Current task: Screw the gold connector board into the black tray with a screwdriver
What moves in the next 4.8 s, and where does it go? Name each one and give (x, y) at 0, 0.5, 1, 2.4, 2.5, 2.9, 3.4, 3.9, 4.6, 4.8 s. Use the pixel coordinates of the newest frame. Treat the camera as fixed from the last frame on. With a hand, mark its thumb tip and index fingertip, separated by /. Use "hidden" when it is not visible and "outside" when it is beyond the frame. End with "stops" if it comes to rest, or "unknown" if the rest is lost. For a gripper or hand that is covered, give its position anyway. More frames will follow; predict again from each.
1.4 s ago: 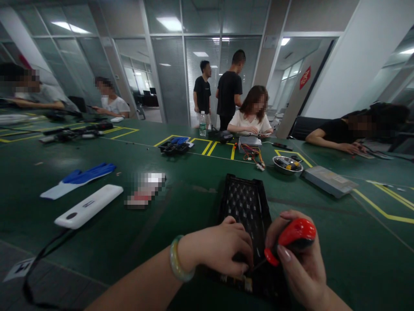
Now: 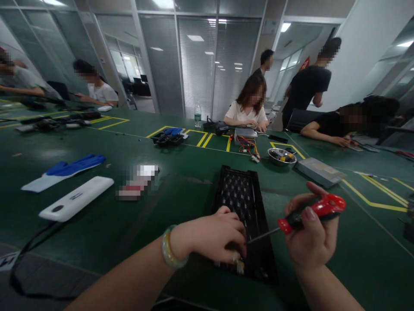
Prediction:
red and black screwdriver: (294, 221) (283, 207) (266, 205) (286, 210) (286, 212) (286, 214) (293, 217) (297, 235) (289, 224) (296, 221)
left hand: (240, 261)/(242, 258) (234, 213)/(236, 216) (231, 215)/(234, 215) (239, 220)/(245, 223) (244, 231)/(250, 233) (248, 255)/(248, 259) (248, 258)/(244, 256) (248, 251)/(249, 252) (245, 252)/(252, 250) (250, 262)/(258, 251)
right hand: (305, 208)/(309, 187) (286, 196)/(297, 182) (264, 201)/(278, 183) (288, 201)/(302, 184) (286, 202)/(299, 185) (284, 205)/(296, 185) (295, 206)/(306, 187) (303, 224)/(308, 201) (288, 210)/(292, 193) (301, 203)/(303, 190)

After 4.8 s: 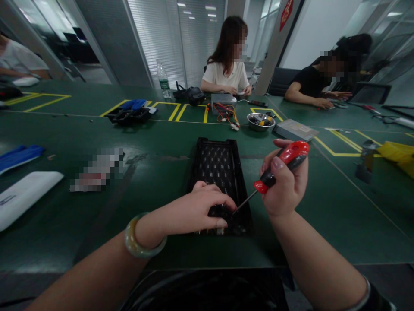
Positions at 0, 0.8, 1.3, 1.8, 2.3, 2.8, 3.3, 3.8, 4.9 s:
red and black screwdriver: (268, 179) (272, 176) (273, 176) (273, 175) (271, 176) (270, 178) (272, 180) (263, 194) (249, 189)
left hand: (227, 224)/(235, 213) (225, 212)/(229, 212) (229, 220)/(232, 212) (224, 207)/(230, 206) (227, 207)/(228, 210) (226, 215)/(230, 216) (230, 225)/(230, 225) (232, 231)/(230, 225) (232, 232)/(227, 222)
right hand: (273, 159)/(276, 145) (281, 156)/(282, 142) (282, 156)/(284, 143) (284, 156)/(284, 145) (278, 156)/(281, 143) (275, 158)/(280, 144) (278, 161)/(284, 144) (268, 184)/(273, 158) (262, 190)/(253, 163)

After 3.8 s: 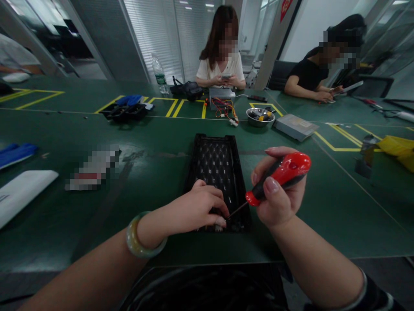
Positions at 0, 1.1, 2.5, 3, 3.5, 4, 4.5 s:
red and black screwdriver: (261, 190) (250, 185) (248, 182) (281, 163) (228, 158) (219, 171) (218, 173)
left hand: (230, 227)/(228, 221) (230, 228)/(226, 219) (227, 228)/(224, 220) (228, 232)/(228, 218) (201, 168)/(203, 168) (199, 170)/(194, 153) (196, 156)/(192, 149)
right hand: (266, 180)/(271, 153) (259, 187)/(251, 158) (250, 180)/(253, 146) (298, 146)/(303, 128) (228, 166)/(225, 155) (231, 180)/(210, 182) (234, 166)/(224, 154)

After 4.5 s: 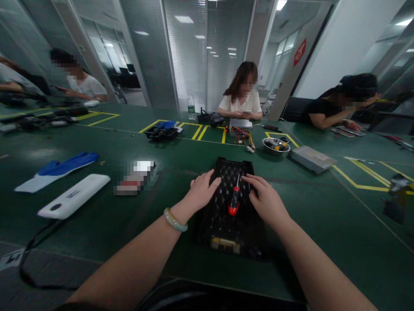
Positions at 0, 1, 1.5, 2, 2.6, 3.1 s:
black plastic tray: (234, 204) (231, 198) (234, 194) (275, 201) (357, 227) hidden
left hand: (219, 178)/(214, 171) (211, 170)/(214, 174) stops
right hand: (253, 191)/(243, 179) (251, 181)/(252, 180) (257, 197)/(255, 196) (297, 197)/(292, 195) (386, 222)/(379, 219) unknown

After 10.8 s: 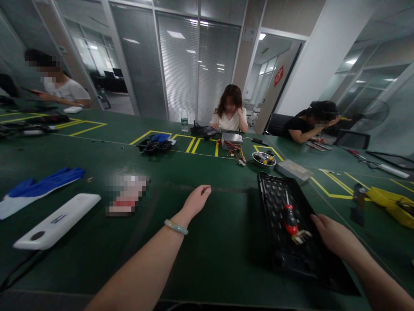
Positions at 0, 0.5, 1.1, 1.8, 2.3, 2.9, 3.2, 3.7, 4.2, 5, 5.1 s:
black plastic tray: (291, 223) (231, 214) (232, 217) (230, 217) (230, 214) stops
gold connector board: (301, 237) (301, 237) (301, 237) (301, 237) (301, 237) (301, 237) (301, 237) (301, 237) (301, 237) (239, 227) (240, 224)
left hand: (209, 189)/(209, 188) (212, 188)/(212, 183) (214, 193)/(210, 185) (213, 193)/(210, 186) (213, 194)/(210, 186) (214, 193)/(211, 185) (214, 195)/(210, 185) (215, 194)/(211, 184) (219, 196)/(215, 182) (212, 189)/(213, 191) (212, 189)/(213, 191)
right hand: (313, 217)/(312, 225) (245, 208)/(250, 214) (247, 207)/(234, 207) (242, 215)/(228, 210) (230, 251)/(224, 247) (219, 255)/(214, 257) (220, 257)/(215, 258) (239, 235)/(232, 236) (231, 251)/(233, 252) (245, 227)/(244, 224) (246, 226)/(245, 222)

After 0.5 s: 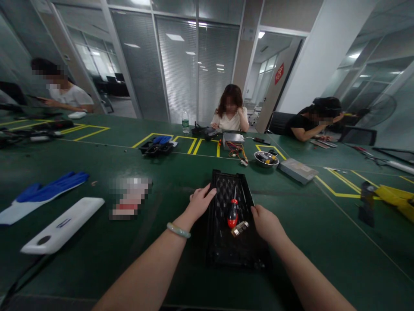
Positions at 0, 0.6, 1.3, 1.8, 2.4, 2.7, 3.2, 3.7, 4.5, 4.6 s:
left hand: (214, 190)/(214, 184) (216, 194)/(212, 186) (215, 195)/(212, 187) (215, 195)/(212, 187) (216, 194)/(213, 186) (217, 196)/(213, 186) (217, 195)/(213, 186) (221, 197)/(217, 183) (214, 190)/(215, 192) (214, 190)/(215, 192)
right hand: (248, 209)/(253, 215) (250, 208)/(237, 208) (245, 216)/(231, 211) (233, 254)/(227, 250) (223, 258)/(218, 260) (224, 260)/(219, 261) (242, 237)/(236, 238) (235, 253)/(237, 255) (248, 229)/(247, 225) (250, 228)/(248, 223)

